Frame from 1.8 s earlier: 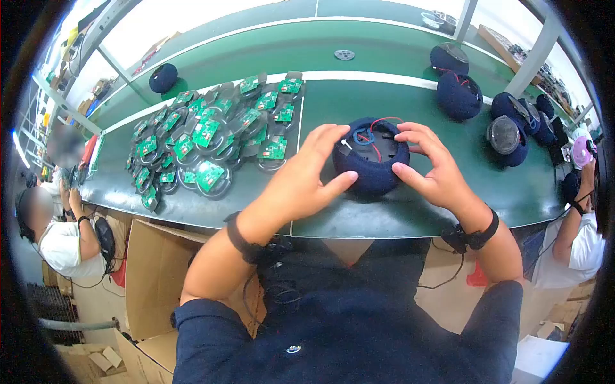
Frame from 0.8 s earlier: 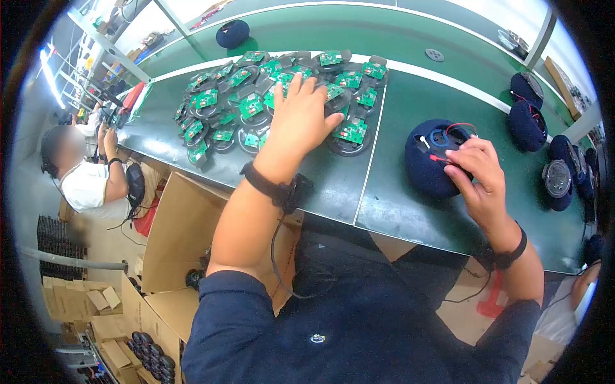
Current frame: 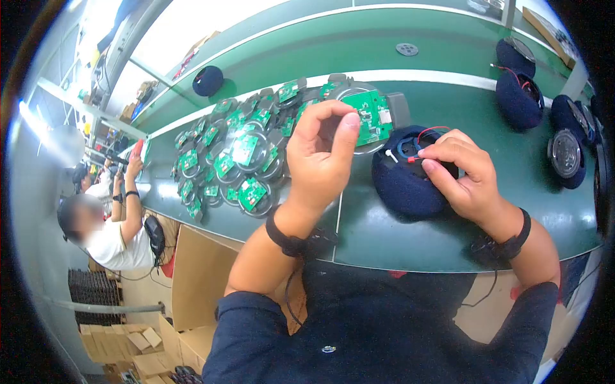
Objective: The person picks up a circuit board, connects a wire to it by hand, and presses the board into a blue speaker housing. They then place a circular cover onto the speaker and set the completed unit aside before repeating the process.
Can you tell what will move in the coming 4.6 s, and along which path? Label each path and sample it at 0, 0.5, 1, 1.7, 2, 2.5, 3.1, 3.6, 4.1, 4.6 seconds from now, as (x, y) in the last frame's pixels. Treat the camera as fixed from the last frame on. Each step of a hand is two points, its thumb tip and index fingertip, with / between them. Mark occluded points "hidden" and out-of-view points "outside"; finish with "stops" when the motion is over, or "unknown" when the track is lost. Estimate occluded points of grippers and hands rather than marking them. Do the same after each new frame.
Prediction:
blue speaker housing: (413, 174) (405, 183) (398, 180) (403, 183) (409, 188) (410, 188) (410, 188) (406, 184) stops
green circuit board on round base: (363, 117) (375, 123) (357, 113) (369, 136) (386, 143) (383, 145) (389, 148) (384, 142) (388, 146) (414, 204)
left hand: (351, 123)/(349, 109) (348, 121)/(331, 104) (357, 132)/(342, 101) (369, 148)/(335, 105) (385, 166)/(358, 113) (384, 163)/(349, 114) (389, 175)/(358, 124) (383, 161)/(348, 110) (387, 167)/(358, 118) (393, 228)/(404, 211)
right hand: (426, 167)/(423, 156) (411, 165)/(408, 156) (403, 163)/(403, 161) (412, 164)/(410, 156) (415, 173)/(416, 165) (416, 164)/(418, 162) (414, 163)/(416, 167) (414, 162)/(412, 159) (408, 169)/(413, 165) (430, 152)/(420, 135)

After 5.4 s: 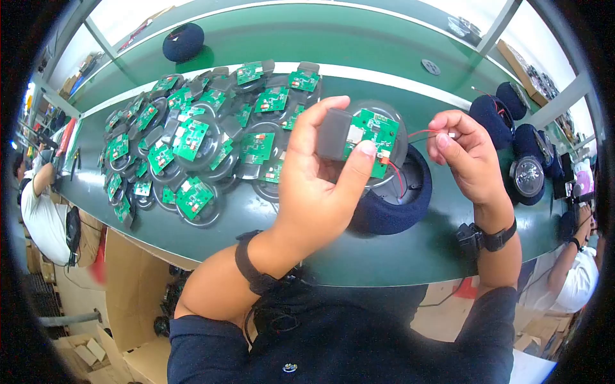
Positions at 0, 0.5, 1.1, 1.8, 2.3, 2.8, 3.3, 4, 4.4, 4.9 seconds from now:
green circuit board on round base: (371, 137) (383, 143) (380, 147) (398, 156) (392, 151) (398, 155) (402, 161) (380, 149) stops
left hand: (370, 153)/(345, 98) (377, 159)/(349, 103) (378, 156)/(347, 99) (393, 171)/(366, 108) (390, 167)/(355, 104) (395, 172)/(363, 108) (398, 183)/(367, 118) (378, 153)/(351, 101) (380, 153)/(350, 98) (367, 140)/(350, 103)
right hand: (436, 139)/(427, 133) (426, 154)/(424, 143) (415, 169)/(410, 163) (415, 184)/(422, 174) (417, 177)/(421, 166) (409, 181)/(411, 181) (410, 186)/(411, 184) (414, 174)/(408, 167) (408, 182)/(413, 159) (405, 182)/(408, 163)

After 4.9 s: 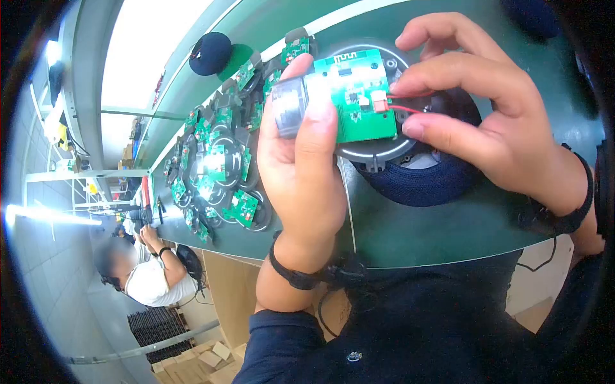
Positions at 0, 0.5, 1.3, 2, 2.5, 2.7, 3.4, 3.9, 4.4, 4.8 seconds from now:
blue speaker housing: (425, 161) (425, 161) (423, 158) (428, 149) (424, 161) (423, 158) (451, 18) outside outside outside
green circuit board on round base: (361, 101) (348, 99) (383, 109) (400, 120) (416, 152) (410, 145) outside outside hidden hidden
small dark round pad: hidden hidden (380, 112) (430, 143) hidden outside outside outside outside outside
blue speaker housing: (210, 54) (210, 54) (210, 54) (210, 54) (210, 54) (210, 54) (210, 54) (210, 54) (220, 24) (245, 2)
left hand: (322, 99)/(300, 59) (339, 146)/(249, 69) (374, 123)/(346, 60) (392, 105)/(373, 91) (240, 14)/(228, 3) outside outside outside (247, 14)/(217, 13) (267, 14)/outside
right hand: (426, 128)/(410, 98) (442, 118)/(399, 47) (427, 165)/(400, 14) (413, 176)/(414, 40) (458, 191)/(422, 54) (456, 203)/(419, 48) (455, 30)/outside unknown

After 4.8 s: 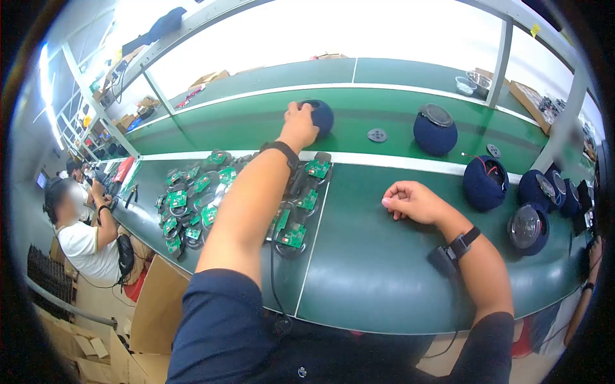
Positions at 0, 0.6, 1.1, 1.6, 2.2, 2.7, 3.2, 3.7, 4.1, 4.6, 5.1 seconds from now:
blue speaker housing: (313, 119) (376, 250) (361, 248) (352, 250) (362, 250) (369, 249) (379, 251) stops
green circuit board on round base: hidden hidden hidden (225, 196) (355, 195) (359, 215) (370, 220) (365, 212) (366, 213) stops
left hand: (315, 130)/(310, 108) (353, 264)/(368, 241) (260, 220)/(247, 196) (237, 200)/(212, 178) (346, 188)/(335, 164) (352, 222)/(329, 177) (372, 234)/(352, 194) (362, 222)/(336, 184) (362, 222)/(341, 185) (364, 222)/(342, 182) (366, 226)/(343, 187)
right hand: (384, 202)/(387, 202) (390, 245)/(397, 232) (398, 237)/(402, 233) (374, 232)/(371, 228) (380, 232)/(375, 229) (385, 240)/(384, 234) (390, 246)/(393, 235) (385, 233)/(384, 226) (383, 234)/(386, 228) stops

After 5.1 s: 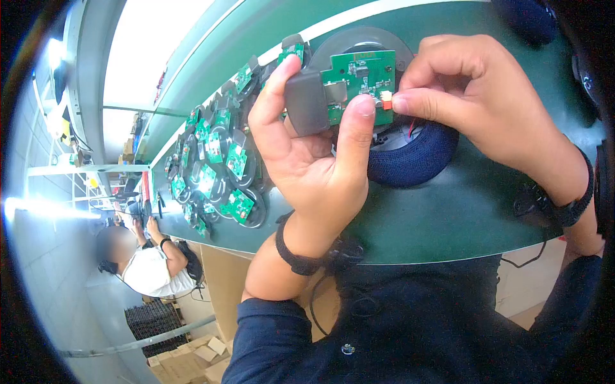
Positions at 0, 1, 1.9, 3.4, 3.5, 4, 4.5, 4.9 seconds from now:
green circuit board on round base: (360, 84) (321, 86) (341, 94) (356, 87) (357, 87) (341, 89) stops
left hand: (367, 103)/(279, 58) (318, 106)/(249, 79) (340, 105)/(246, 61) (347, 100)/(273, 63) (348, 100)/(272, 65) (332, 95)/(265, 69) (328, 91)/(273, 66) (326, 89)/(268, 60)
right hand: (403, 103)/(414, 102) (408, 40)/(378, 33) (405, 109)/(408, 98) (401, 105)/(393, 103) (400, 104)/(397, 103) (404, 75)/(395, 83) (400, 109)/(396, 91) (400, 109)/(398, 91)

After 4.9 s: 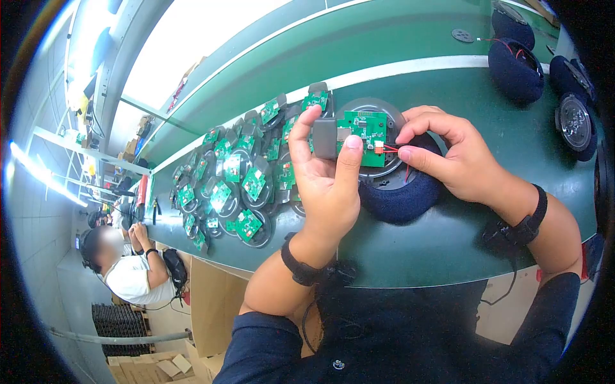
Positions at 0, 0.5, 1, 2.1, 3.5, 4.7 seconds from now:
blue speaker housing: (400, 182) (400, 182) (402, 185) (395, 168) (413, 25) (414, 12)
green circuit board on round base: (367, 136) (369, 136) (391, 154) (391, 144) (409, 7) hidden
small dark round pad: hidden hidden (392, 152) (402, 144) (371, 35) (375, 38)
left hand: (356, 138)/(314, 106) (362, 150)/(334, 111) (380, 194)/(371, 151) (391, 132)/(379, 119) (363, 38)/(356, 34) (314, 106)/(302, 110)
right hand: (405, 159)/(405, 146) (417, 131)/(408, 114) (412, 203)/(404, 131) (392, 186)/(399, 109) (406, 17)/(424, 1) (395, 16)/outside

